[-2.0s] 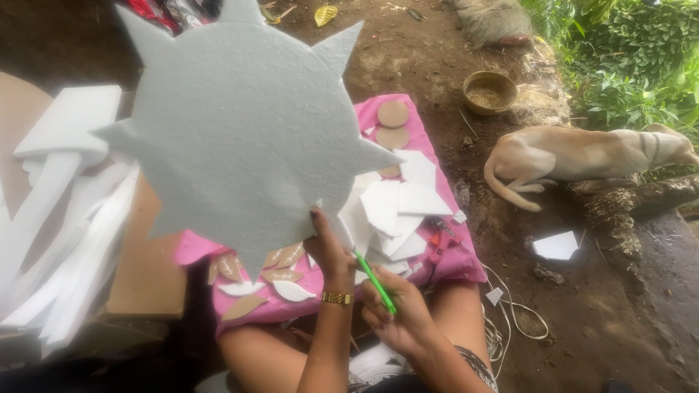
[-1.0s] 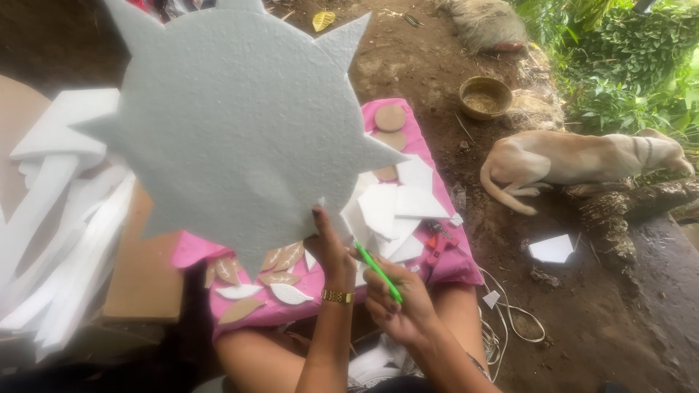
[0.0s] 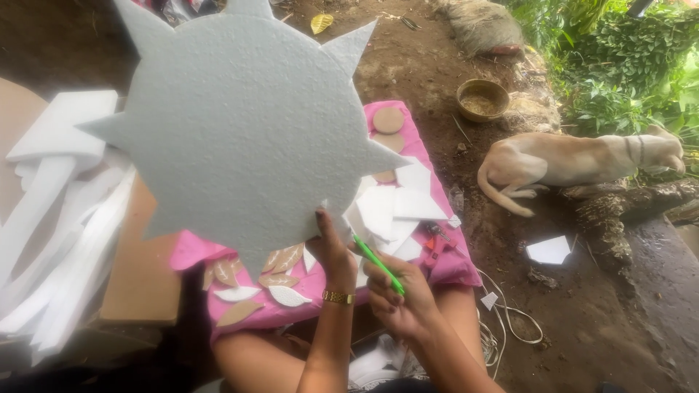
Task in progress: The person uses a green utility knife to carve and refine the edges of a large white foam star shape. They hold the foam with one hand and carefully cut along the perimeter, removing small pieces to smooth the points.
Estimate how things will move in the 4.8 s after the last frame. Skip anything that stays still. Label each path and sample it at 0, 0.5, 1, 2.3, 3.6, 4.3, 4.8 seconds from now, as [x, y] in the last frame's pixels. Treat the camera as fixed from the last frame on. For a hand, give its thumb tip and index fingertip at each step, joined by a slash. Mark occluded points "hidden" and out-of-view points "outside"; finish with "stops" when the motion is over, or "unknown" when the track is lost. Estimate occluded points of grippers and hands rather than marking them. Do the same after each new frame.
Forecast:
large white foam star: [246, 132] [255, 128] [261, 125] [235, 136] [230, 129] stops
green utility knife: [378, 263] [378, 267] [378, 253] [382, 290] [379, 286] stops
left hand: [323, 210]/[329, 232] [324, 210]/[328, 213] [331, 212]/[333, 211] [315, 205]/[323, 214] [317, 207]/[323, 212] [318, 207]/[322, 205] [314, 206]/[319, 205]
right hand: [375, 260]/[354, 246] [375, 264]/[351, 249] [378, 249]/[355, 236] [379, 282]/[360, 271] [377, 281]/[356, 267] [375, 275]/[355, 265] [374, 284]/[354, 267]

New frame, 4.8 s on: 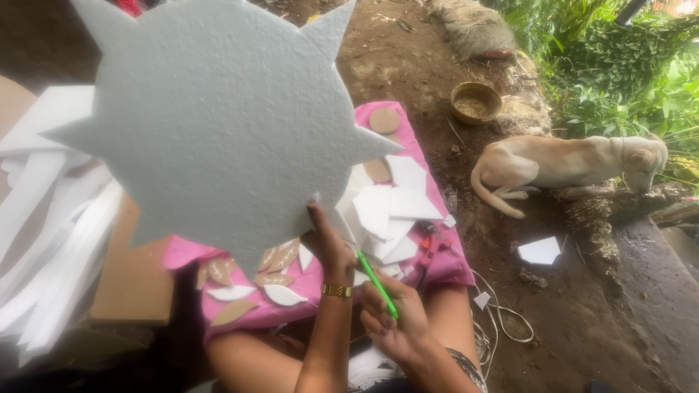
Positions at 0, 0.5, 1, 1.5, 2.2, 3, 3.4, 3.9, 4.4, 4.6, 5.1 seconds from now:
large white foam star: [225, 123] [223, 117] [227, 112] [231, 112] [229, 112] [240, 112] [229, 127] [261, 131] [226, 119] [216, 112] [211, 105]
green utility knife: [376, 282] [377, 275] [381, 274] [380, 272] [382, 271] [386, 263] [384, 249] [369, 217] [374, 249] [368, 255] [363, 247]
left hand: [313, 202]/[317, 202] [318, 203]/[319, 205] [316, 203]/[319, 204] [317, 202]/[314, 197] [318, 202]/[313, 194] [322, 204]/[326, 207] [312, 189]/[314, 205] [322, 187]/[327, 210] [316, 199]/[316, 194] stops
right hand: [372, 281]/[352, 264] [377, 269]/[357, 256] [378, 270]/[358, 258] [378, 269]/[355, 252] [380, 265]/[354, 249] [383, 259]/[355, 240] [382, 256]/[377, 239] [365, 231]/[355, 227] [381, 270]/[374, 246] [377, 275]/[364, 246] [385, 281]/[368, 243]

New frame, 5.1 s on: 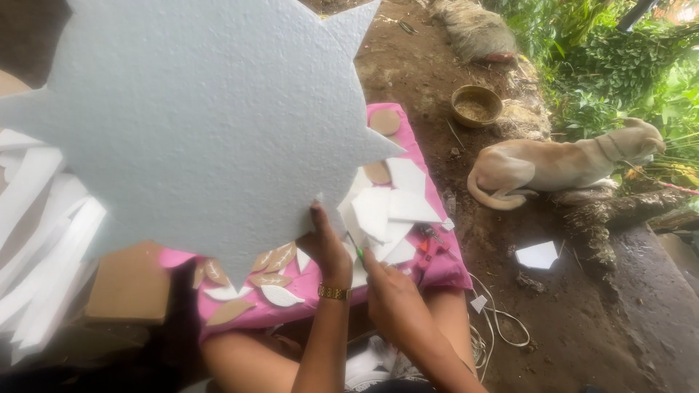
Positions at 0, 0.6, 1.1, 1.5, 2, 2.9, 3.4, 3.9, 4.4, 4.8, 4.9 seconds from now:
large white foam star: [208, 107] [200, 108] [192, 105] [183, 110] [201, 121] [204, 102] [220, 104] [220, 99] [222, 98] [222, 96] [229, 95]
green utility knife: [359, 252] [359, 254] [359, 258] [378, 237] [367, 285] [380, 279] [384, 269] [385, 275] [385, 278] [386, 268] [386, 271]
left hand: [317, 203]/[322, 212] [316, 204]/[319, 210] [311, 201]/[313, 200] [305, 202]/[301, 199] [303, 210]/[317, 222] [317, 208]/[310, 202] [323, 212]/[322, 204] stops
right hand: [381, 287]/[364, 249] [387, 289]/[364, 247] [390, 296]/[363, 250] [388, 261]/[382, 225] [365, 272]/[352, 264] [375, 271]/[359, 265] [381, 259]/[362, 254] [379, 269]/[363, 260] [380, 269]/[363, 262] [382, 262]/[364, 254] [381, 266]/[364, 256]

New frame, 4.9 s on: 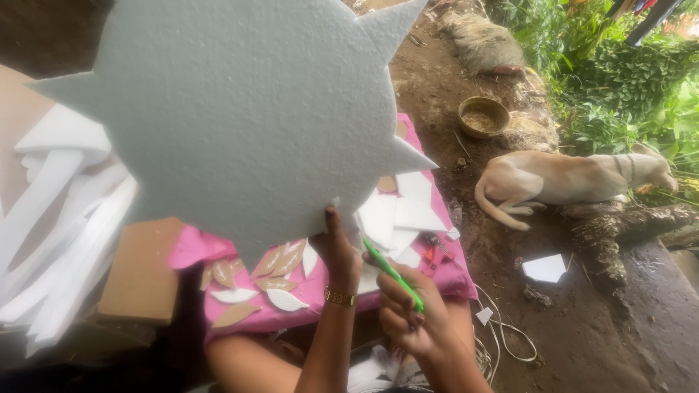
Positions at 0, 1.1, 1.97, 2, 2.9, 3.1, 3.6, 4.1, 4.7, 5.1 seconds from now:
large white foam star: [246, 100] [248, 104] [249, 99] [248, 99] [255, 93] [263, 92] [270, 94] [280, 97] [279, 134] [312, 139]
green utility knife: [392, 273] [393, 277] [395, 281] [395, 281] [398, 273] [400, 273] [400, 269] [403, 262] [394, 222] [398, 215]
left hand: [332, 212]/[330, 205] [332, 210]/[325, 201] [331, 209]/[331, 204] [331, 209]/[333, 204] [337, 209]/[334, 202] [340, 209]/[341, 207] [342, 209]/[339, 204] [350, 214]/[346, 210] [332, 193]/[331, 207] [331, 204]/[343, 202]
right hand: [387, 268]/[370, 258] [388, 271]/[375, 263] [391, 274]/[375, 266] [391, 275]/[374, 266] [392, 267]/[377, 257] [395, 269]/[377, 259] [395, 264]/[377, 254] [398, 258]/[383, 246] [391, 233]/[384, 220] [365, 225]/[362, 225]

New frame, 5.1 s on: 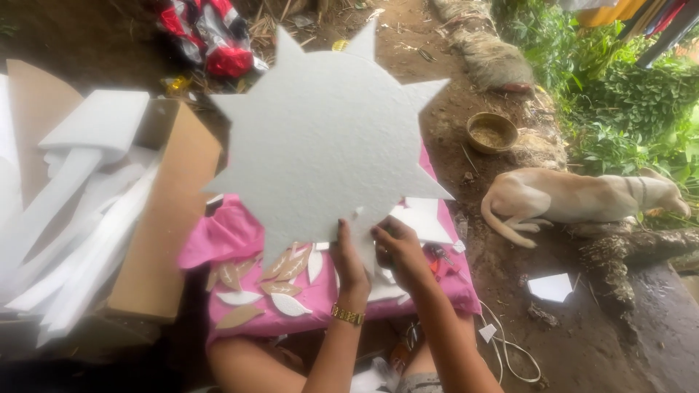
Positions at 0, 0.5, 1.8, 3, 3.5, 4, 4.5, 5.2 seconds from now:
large white foam star: [325, 147] [310, 150] [342, 181] [302, 155] [297, 145] [297, 141] [298, 139] [279, 143]
green utility knife: [406, 225] [411, 217] [412, 261] [396, 256] [403, 259] [413, 259] [422, 251] [423, 259]
left hand: [341, 211]/[352, 210] [359, 226]/[372, 245] [342, 241]/[351, 233] [353, 242]/[337, 220] [351, 240]/[330, 215] [348, 238]/[326, 213] [355, 240]/[330, 214] [348, 230]/[339, 243]
right hand: [373, 233]/[370, 233] [410, 226]/[401, 230] [414, 254]/[403, 263] [393, 257]/[389, 250] [399, 257]/[396, 253] [407, 258]/[406, 253] [415, 252]/[416, 246] [424, 250]/[416, 254]

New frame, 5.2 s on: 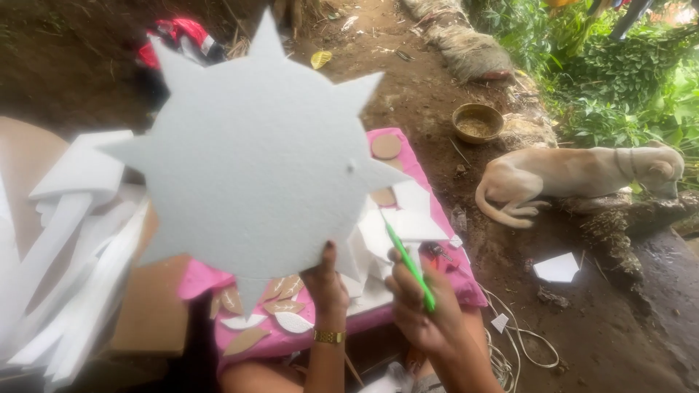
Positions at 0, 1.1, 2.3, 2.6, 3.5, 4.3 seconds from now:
large white foam star: [257, 167] [248, 157] [241, 146] [246, 144] [241, 161] [246, 152]
green utility knife: [408, 263] [425, 236] [419, 234] [418, 228] [413, 228] [407, 225]
left hand: [336, 242]/[329, 256] [336, 253]/[311, 241] [340, 254]/[311, 239] [343, 255]/[312, 239] [331, 251]/[318, 246] [341, 250]/[319, 241]
right hand: [409, 254]/[401, 259] [419, 227]/[405, 214] [411, 221]/[396, 215] [409, 219]/[394, 211] [406, 212]/[391, 212] [400, 210]/[387, 211]

